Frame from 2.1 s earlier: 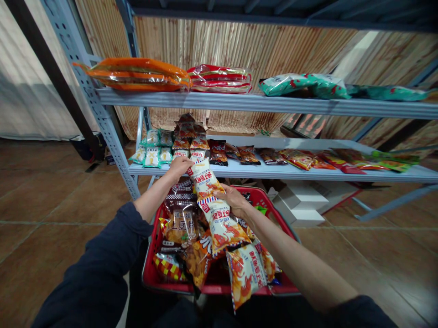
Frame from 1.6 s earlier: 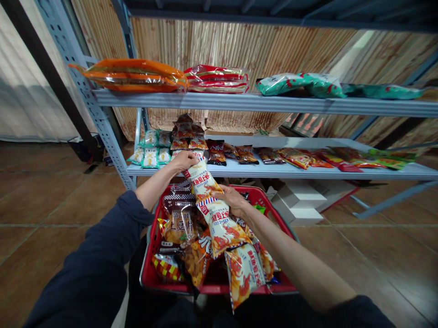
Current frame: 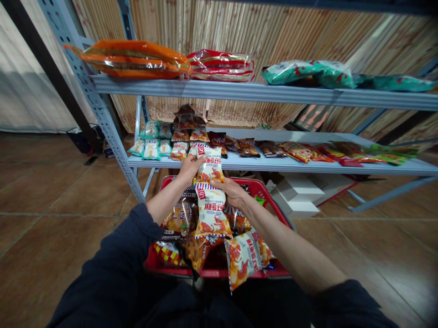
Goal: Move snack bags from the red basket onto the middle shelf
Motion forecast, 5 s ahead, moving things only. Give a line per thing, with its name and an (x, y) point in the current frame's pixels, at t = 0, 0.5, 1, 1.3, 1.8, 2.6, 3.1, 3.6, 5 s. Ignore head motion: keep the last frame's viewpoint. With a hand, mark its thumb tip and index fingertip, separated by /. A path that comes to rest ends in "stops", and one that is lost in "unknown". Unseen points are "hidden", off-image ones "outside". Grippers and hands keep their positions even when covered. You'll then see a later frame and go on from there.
pair of white and orange shrimp snack bags: (211, 190) (211, 187) (213, 191) (213, 191) (213, 187) (217, 175) (215, 178) (208, 181) (197, 172)
left hand: (208, 155)/(205, 158) (209, 171)/(206, 169) (208, 173)/(204, 175) (206, 174)/(202, 176) (209, 182)/(208, 184) (199, 202)/(198, 203) (201, 209)/(196, 212) (201, 187)/(204, 189) (189, 162)/(193, 160)
right hand: (210, 184)/(208, 178) (212, 180)/(212, 177) (216, 172)/(211, 176) (214, 174)/(211, 178) (217, 171)/(214, 175) (226, 164)/(220, 166) (223, 165)/(218, 167) (214, 164)/(210, 166) (221, 194)/(223, 195)

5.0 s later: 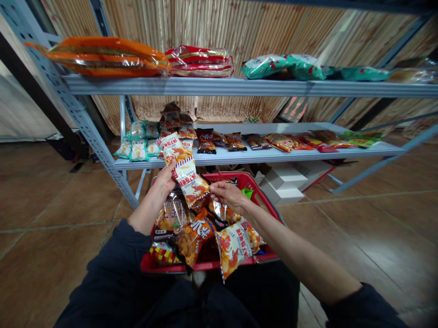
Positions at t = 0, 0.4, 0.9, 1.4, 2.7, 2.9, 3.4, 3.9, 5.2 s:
pair of white and orange shrimp snack bags: (185, 169) (186, 168) (194, 171) (193, 169) (186, 169) (186, 170) (188, 167) (188, 165) (204, 166)
left hand: (176, 160)/(180, 158) (178, 158)/(181, 158) (187, 161)/(190, 161) (188, 162)/(188, 162) (186, 168)/(190, 168) (182, 165)/(187, 164) (182, 159)/(188, 159) (180, 155)/(186, 155) (197, 167)/(198, 168)
right hand: (209, 189)/(211, 189) (211, 194)/(214, 195) (204, 186)/(201, 181) (205, 185)/(202, 171) (202, 195)/(191, 184) (198, 217)/(190, 197) (206, 184)/(202, 181) (209, 194)/(211, 194) (209, 161)/(208, 159)

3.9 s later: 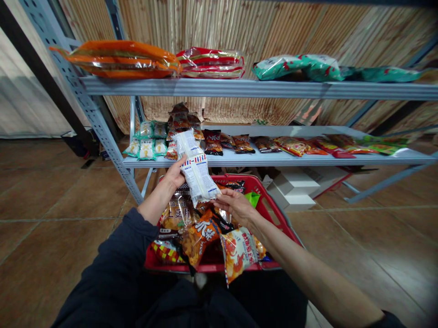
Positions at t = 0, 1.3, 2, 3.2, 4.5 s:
pair of white and orange shrimp snack bags: (195, 166) (211, 168) (214, 165) (207, 166) (208, 165)
left hand: (187, 156)/(193, 156) (204, 168)/(206, 169) (200, 191)/(199, 196) (199, 201)/(197, 201) (193, 194)/(197, 202)
right hand: (216, 196)/(218, 196) (217, 162)/(216, 160) (220, 160)/(219, 159) (213, 160)/(212, 159) (214, 160)/(213, 158)

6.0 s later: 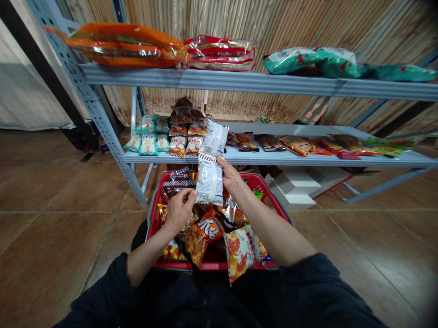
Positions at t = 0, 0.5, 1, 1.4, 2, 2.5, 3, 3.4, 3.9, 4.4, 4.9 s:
pair of white and orange shrimp snack bags: (211, 161) (208, 163) (206, 163) (203, 165) (204, 165) (207, 163) (205, 164) (204, 170) (203, 171) (201, 175) (204, 172)
left hand: (195, 193)/(197, 195) (202, 180)/(201, 181) (202, 174)/(203, 177) (208, 183)/(202, 180) (207, 188)/(201, 180) (205, 192)/(200, 176) (203, 197)/(200, 177) (201, 200)/(196, 178) (196, 187)/(195, 176) (201, 174)/(200, 171) (209, 171)/(200, 155)
right hand: (215, 157)/(214, 157) (212, 158)/(212, 156) (210, 158)/(210, 156) (208, 158)/(208, 157) (209, 157)/(209, 157) (212, 157)/(211, 156) (211, 157)/(209, 157) (209, 162)/(207, 161) (208, 163)/(206, 161) (204, 164)/(203, 164) (206, 160)/(204, 161)

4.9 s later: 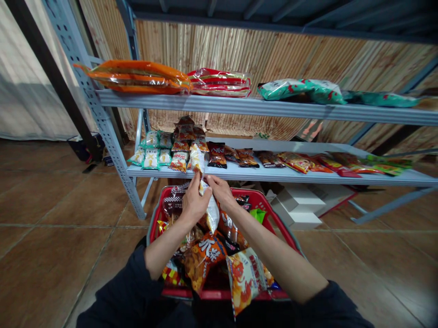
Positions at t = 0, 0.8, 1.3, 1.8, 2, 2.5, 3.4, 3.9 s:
pair of white and orange shrimp snack bags: (205, 189) (216, 186) (211, 189) (212, 189) (213, 187) (215, 191) (218, 189) (216, 178)
left hand: (210, 188)/(201, 172) (198, 185)/(197, 182) (204, 185)/(204, 184) (204, 185)/(206, 186) (210, 187)/(211, 190) (213, 190)/(213, 193) (219, 199)/(215, 192) (216, 187)/(212, 181)
right hand: (207, 177)/(205, 178) (220, 177)/(216, 178) (215, 181)/(212, 182) (215, 182)/(214, 181) (217, 181)/(216, 180) (217, 183)/(217, 182) (221, 182)/(218, 180) (219, 173)/(218, 172)

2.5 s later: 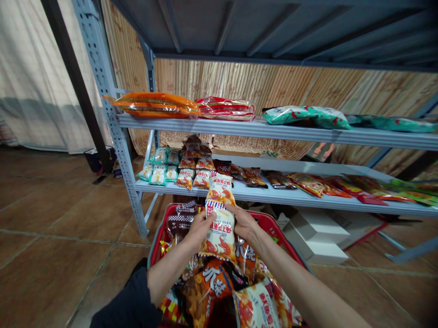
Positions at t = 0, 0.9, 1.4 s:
pair of white and orange shrimp snack bags: (220, 212) (223, 210) (221, 199)
left hand: (217, 212)/(217, 215) (224, 222)/(220, 214) (221, 209)/(217, 201)
right hand: (222, 204)/(222, 203) (226, 203)/(223, 201) (224, 193)/(223, 192)

